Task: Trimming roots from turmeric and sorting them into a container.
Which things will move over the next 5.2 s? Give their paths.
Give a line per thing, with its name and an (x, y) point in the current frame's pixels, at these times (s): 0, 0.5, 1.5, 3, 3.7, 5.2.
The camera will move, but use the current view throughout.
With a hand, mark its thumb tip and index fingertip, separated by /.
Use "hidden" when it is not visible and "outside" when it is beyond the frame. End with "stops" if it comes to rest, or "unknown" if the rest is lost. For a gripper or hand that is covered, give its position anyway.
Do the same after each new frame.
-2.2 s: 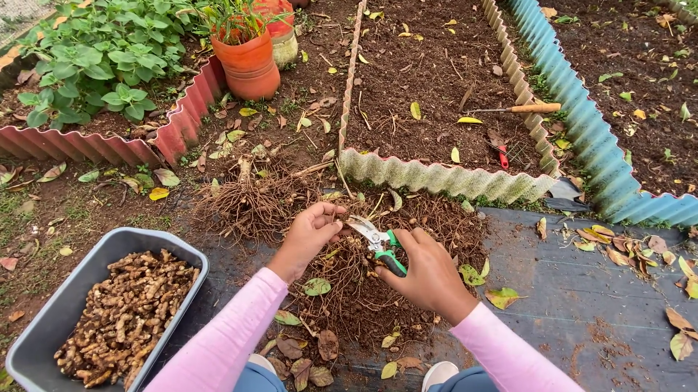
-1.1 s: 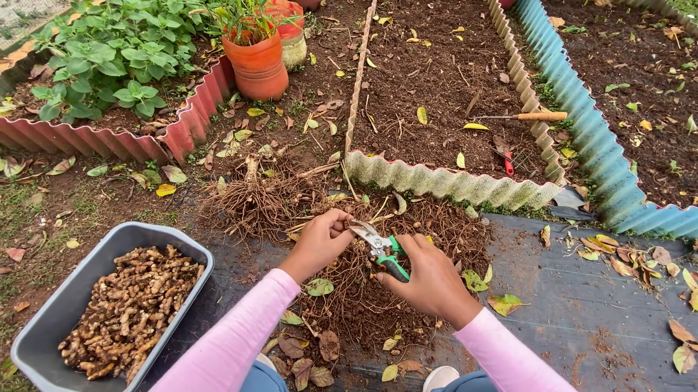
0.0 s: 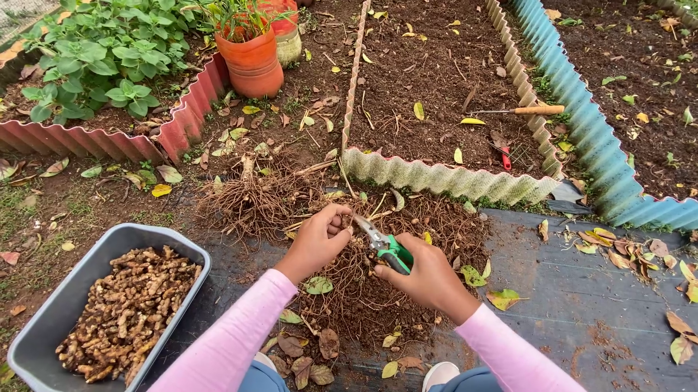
right hand: (377, 273)/(394, 252) (387, 270)/(406, 232) (384, 275)/(404, 235) (393, 266)/(411, 228) (405, 269)/(412, 235) (395, 269)/(408, 236)

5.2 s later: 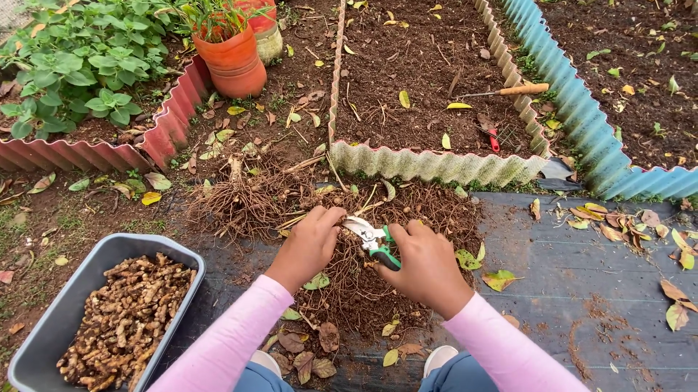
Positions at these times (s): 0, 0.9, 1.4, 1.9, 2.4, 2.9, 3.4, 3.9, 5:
green-handled pruning shears: (377, 243) (387, 236) (382, 229) (382, 233) (385, 235) (381, 236) (378, 235) (377, 226) (370, 226)
small turmeric piece: (338, 221) (332, 212) (331, 213) (334, 219) (337, 219) (331, 214) (332, 213) (333, 214) (322, 210)
left hand: (335, 230)/(341, 215) (318, 212)/(329, 199) (320, 208)/(329, 214) (333, 212)/(338, 218) (333, 214)/(337, 222) (327, 209)/(331, 218) (330, 207)/(335, 219) (333, 206)/(337, 218) (324, 195)/(329, 214)
right hand: (384, 260)/(394, 226) (385, 263)/(399, 231) (380, 256)/(397, 214) (381, 259)/(394, 219) (384, 257)/(394, 226) (379, 266)/(394, 223) (374, 265)/(391, 226) (367, 251)/(381, 230) (370, 255)/(382, 208)

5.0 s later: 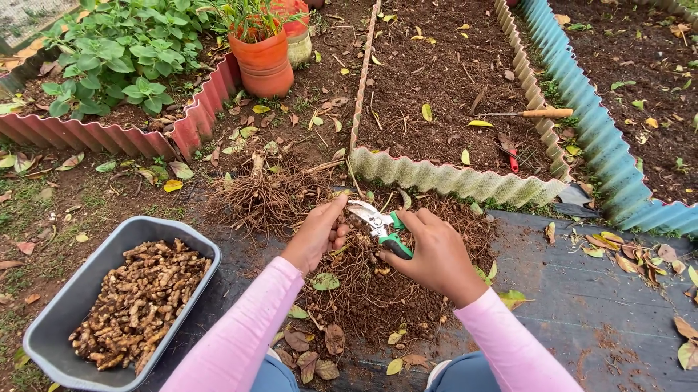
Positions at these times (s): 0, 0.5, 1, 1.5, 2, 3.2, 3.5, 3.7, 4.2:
green-handled pruning shears: (387, 230) (390, 233) (393, 234) (394, 235) (391, 239) (388, 242) (387, 243) (391, 242) (405, 237)
small turmeric piece: (341, 210) (346, 212) (347, 212) (346, 213) (345, 218) (339, 213) (339, 213) (338, 212) (317, 196)
left hand: (344, 196)/(347, 215) (349, 202)/(351, 219) (348, 202)/(345, 218) (348, 204)/(343, 220) (345, 212)/(344, 222) (330, 205)/(336, 213) (330, 207)/(336, 213) (330, 205)/(337, 213) (308, 189)/(313, 197)
right hand: (385, 258)/(400, 214) (387, 263)/(399, 219) (385, 263)/(398, 231) (386, 264)/(398, 237) (385, 270)/(402, 233) (383, 271)/(402, 236) (384, 271)/(403, 238) (386, 270)/(405, 241) (400, 263)/(420, 231)

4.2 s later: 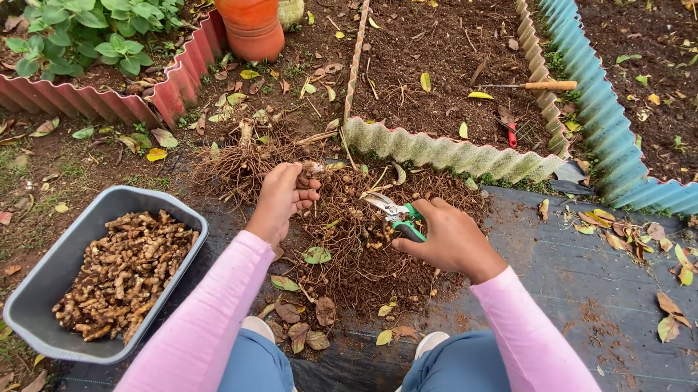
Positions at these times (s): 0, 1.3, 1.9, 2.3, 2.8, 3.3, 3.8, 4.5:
green-handled pruning shears: (401, 218) (416, 224) (472, 194) (567, 220) (540, 264) (543, 247) (478, 189) (443, 155)
small turmeric piece: (309, 173) (32, 254) hidden hidden hidden hidden hidden hidden
turmeric clump with roots: (376, 231) (376, 231) (376, 231) (376, 231) (380, 218) (381, 205) (438, 178) (401, 160)
left hand: (299, 166)/(305, 174) (20, 246)/(34, 248) (179, 229)/(187, 231) (341, 232)/(342, 233) (386, 232)/(380, 221) (378, 221)/(369, 211) (398, 176)/(415, 163) (396, 173)/(394, 163)
right hand: (395, 245)/(417, 211) (406, 253)/(428, 215) (459, 213)/(445, 195) (609, 214)/(534, 211) (565, 262)/(518, 264) (558, 241)/(515, 240) (469, 186)/(463, 181) (422, 155)/(428, 154)

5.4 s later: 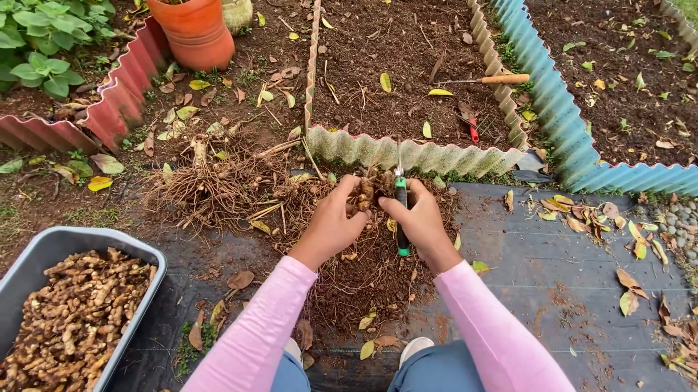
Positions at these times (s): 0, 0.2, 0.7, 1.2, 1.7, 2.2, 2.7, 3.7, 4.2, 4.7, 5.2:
green-handled pruning shears: (400, 196) (415, 190) (385, 207) (386, 212) (387, 215) (402, 197) (395, 199) (380, 202) (378, 202) (393, 202) (377, 211)
turmeric clump with roots: (373, 189) (368, 187) (343, 186) (348, 191) (348, 194) (367, 193) (364, 200) (363, 200) (362, 201) (360, 205) (378, 265)
left hand: (364, 216)/(365, 190) (355, 204)/(353, 182) (349, 192)/(340, 184) (354, 198)/(347, 184) (351, 198)/(346, 189) (354, 210)/(350, 193) (351, 214)/(356, 195) (351, 197)/(352, 204) (356, 202)/(357, 205) (340, 179)/(336, 191) (315, 175)/(319, 180)
right hand: (380, 201)/(389, 190) (399, 187)/(404, 184) (385, 229)/(402, 199) (382, 235)/(399, 208) (376, 236)/(391, 233) (395, 189)/(390, 197) (378, 206)/(382, 195) (359, 227)/(369, 196) (367, 228)/(372, 198) (378, 210)/(378, 196) (365, 231)/(385, 221)

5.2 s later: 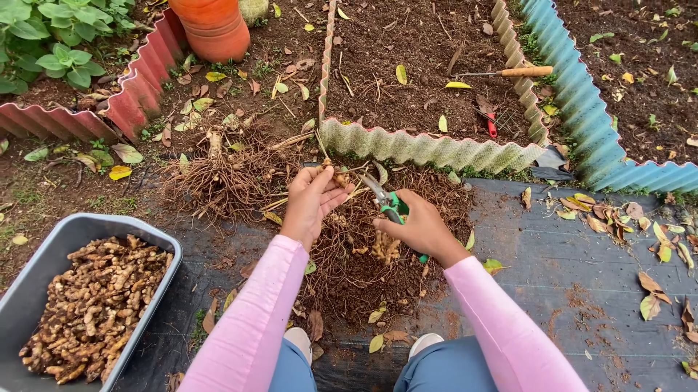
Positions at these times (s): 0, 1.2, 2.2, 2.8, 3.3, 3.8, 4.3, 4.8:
green-handled pruning shears: (389, 206) (388, 211) (389, 213) (388, 212) (400, 209) (418, 220) (437, 230) (467, 254)
turmeric clump with roots: (386, 246) (386, 246) (386, 246) (386, 246) (386, 246) (386, 246) (386, 246) (370, 238)
small turmeric finger: (336, 175) (344, 177) (348, 174) (351, 175) (353, 189) (121, 227) hidden hidden
left hand: (329, 168)/(332, 173) (347, 175)/(344, 180) (347, 179)/(350, 165) (352, 180)/(358, 172) (358, 185)/(364, 171) (111, 210)/(118, 213) (238, 225)/(231, 218) (367, 254)/(376, 240)
right hand: (377, 225)/(397, 216) (377, 228)/(401, 216) (375, 231)/(397, 216) (375, 231)/(401, 217) (384, 226)/(407, 218) (406, 235)/(426, 223) (424, 246)/(443, 238) (447, 264)/(465, 250)

